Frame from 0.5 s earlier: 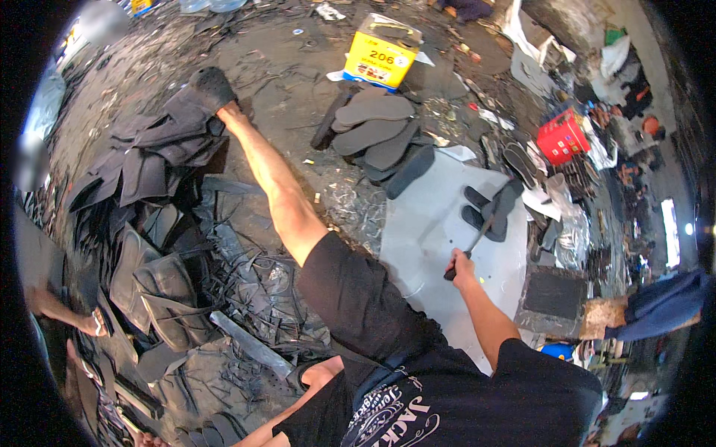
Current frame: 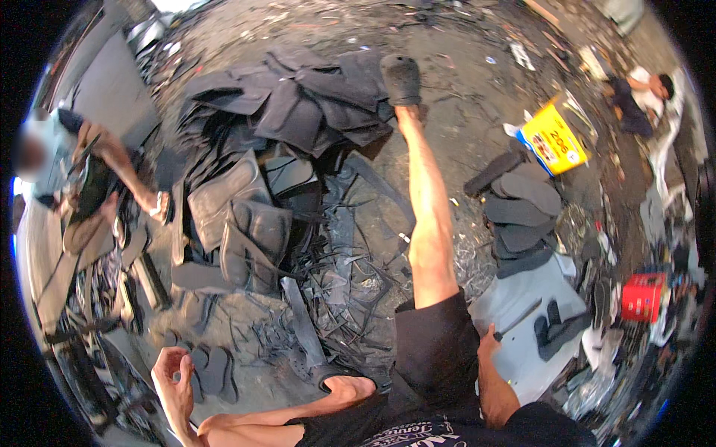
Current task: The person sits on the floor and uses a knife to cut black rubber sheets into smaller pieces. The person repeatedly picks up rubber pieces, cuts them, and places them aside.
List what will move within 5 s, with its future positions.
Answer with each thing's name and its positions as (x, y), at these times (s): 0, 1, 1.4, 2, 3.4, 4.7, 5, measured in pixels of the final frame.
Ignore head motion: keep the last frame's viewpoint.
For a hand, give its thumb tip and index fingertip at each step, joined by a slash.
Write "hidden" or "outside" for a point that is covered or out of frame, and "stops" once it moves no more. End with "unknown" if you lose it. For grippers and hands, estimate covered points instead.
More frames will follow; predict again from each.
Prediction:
long knife: (516, 322) (460, 207) (357, 255) (349, 352) hidden hidden (298, 343)
black rubber sole sheet: (255, 246) (290, 212) (299, 292) (305, 329) (306, 332) (374, 401) (203, 417)
left hand: (186, 356)/(185, 355) (269, 229)/(248, 212) (287, 327)/(289, 315) (304, 337)/(288, 350) (308, 338)/(288, 346) (375, 427)/(359, 408) (227, 442)/(224, 437)
right hand: (493, 320)/(487, 331) (435, 263)/(432, 259) (343, 286)/(345, 281) (379, 372)/(382, 362) (324, 326)/(317, 309) (381, 395)/(391, 383) (350, 364)/(356, 373)

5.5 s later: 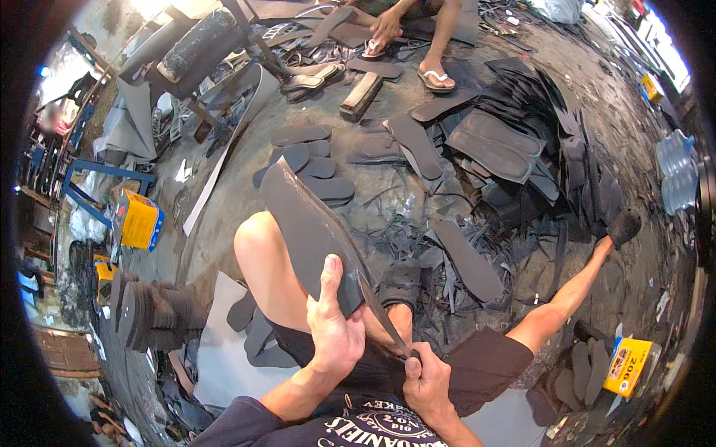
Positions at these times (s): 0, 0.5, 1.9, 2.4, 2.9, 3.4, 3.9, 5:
long knife: (375, 307) (351, 263) (411, 305) (410, 317) (493, 287) (380, 304) hidden outside
black rubber sole sheet: (313, 237) (315, 241) (376, 344) (384, 364) (361, 315) (321, 236) (321, 251) hidden
left hand: (326, 260)/(340, 258) (329, 280)/(339, 286) (380, 291)/(392, 306) (404, 343)/(411, 337) (328, 254)/(336, 257) (336, 253)/(345, 253) (324, 290)/(338, 289) (378, 263)/(380, 269)
right hand: (406, 353)/(408, 349) (380, 308)/(391, 309) (431, 343)/(432, 333) (455, 353)/(458, 356) (492, 256)/(480, 304) (400, 343)/(402, 335) (381, 318)/(381, 315) (459, 446)/outside

